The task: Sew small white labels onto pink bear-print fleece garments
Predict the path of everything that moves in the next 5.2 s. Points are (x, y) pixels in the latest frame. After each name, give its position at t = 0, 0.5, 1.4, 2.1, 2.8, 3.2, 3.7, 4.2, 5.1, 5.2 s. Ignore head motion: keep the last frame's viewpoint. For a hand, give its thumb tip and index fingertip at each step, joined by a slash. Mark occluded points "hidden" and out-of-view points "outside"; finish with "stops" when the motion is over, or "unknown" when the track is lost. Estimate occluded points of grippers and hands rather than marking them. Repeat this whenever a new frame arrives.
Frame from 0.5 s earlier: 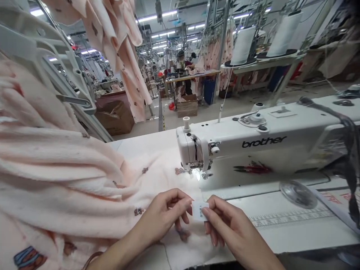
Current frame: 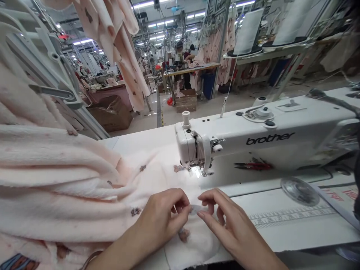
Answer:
pink bear-print fleece garment: (104, 195) (104, 195) (104, 195) (104, 195) (126, 192) (127, 191) (126, 192) (124, 190) stops
small white label: (196, 209) (196, 204) (197, 203) (191, 191) (192, 187) (192, 188) (192, 188) (195, 185) (192, 177) (192, 175)
left hand: (190, 209)/(187, 213) (196, 200)/(190, 201) (195, 202)/(188, 204) (191, 185)/(186, 190) (192, 183)/(190, 188) (192, 183)/(190, 187) (191, 183)/(190, 188) (190, 211)/(197, 192) (187, 204)/(194, 187) (186, 201)/(193, 185)
right hand: (201, 209)/(201, 208) (201, 203)/(204, 212) (199, 204)/(199, 208) (210, 200)/(206, 198) (203, 201)/(198, 189) (203, 201)/(198, 189) (203, 201)/(198, 189) (203, 201)/(198, 191) (208, 171)/(199, 175) (212, 182)/(195, 175)

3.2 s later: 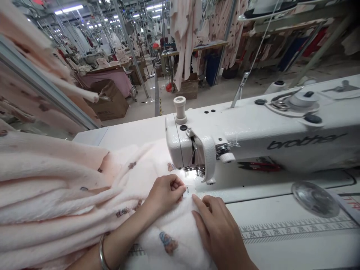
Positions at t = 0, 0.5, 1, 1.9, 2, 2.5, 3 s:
pink bear-print fleece garment: (110, 197) (109, 197) (105, 196) (108, 192) (107, 193) (105, 192) (102, 191)
small white label: (187, 192) (187, 192) (190, 190) (188, 179) (187, 177) (185, 177) (184, 176)
left hand: (186, 186)/(184, 190) (186, 186)/(184, 191) (183, 223)/(193, 200) (180, 212)/(189, 192) (179, 208)/(188, 189) (178, 202)/(186, 184) (179, 201)/(186, 184)
right hand: (199, 210)/(193, 196) (199, 210)/(194, 196) (199, 210)/(193, 198) (207, 172)/(196, 175) (210, 186)/(192, 176) (206, 194)/(188, 180) (208, 195)/(188, 180)

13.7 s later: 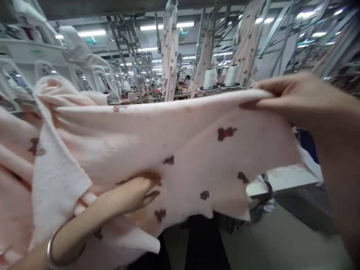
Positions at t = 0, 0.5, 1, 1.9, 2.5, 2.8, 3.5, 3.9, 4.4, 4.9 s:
pink bear-print fleece garment: (163, 157) (121, 185) (121, 176) (135, 167) (139, 167) (138, 167) (135, 168) stops
right hand: (246, 101)/(247, 108) (170, 214)/(161, 209) (176, 190)/(176, 178) (182, 172)/(177, 169) (183, 167)/(177, 164) stops

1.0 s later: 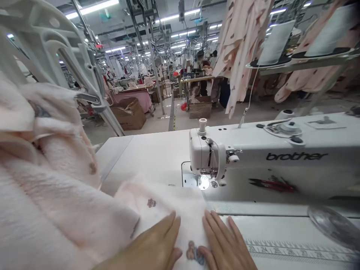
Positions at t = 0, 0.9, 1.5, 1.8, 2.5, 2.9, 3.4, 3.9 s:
pink bear-print fleece garment: (118, 221) (133, 203) (137, 209) (136, 205) (134, 203) (134, 202) (134, 201) (133, 199)
small white label: hidden (199, 190) (201, 187) (198, 184) (198, 182) (198, 181) stops
left hand: (174, 251)/(182, 222) (192, 187)/(194, 179) (195, 213)/(202, 193) (193, 207)/(200, 190) (193, 204)/(200, 188) (193, 203)/(200, 187) (193, 202)/(199, 187) (193, 196)/(198, 183)
right hand: (203, 245)/(203, 219) (214, 215)/(205, 204) (215, 203)/(204, 192) (216, 202)/(202, 189) (216, 201)/(201, 187) (219, 201)/(202, 186) (221, 201)/(203, 187) (217, 199)/(205, 186)

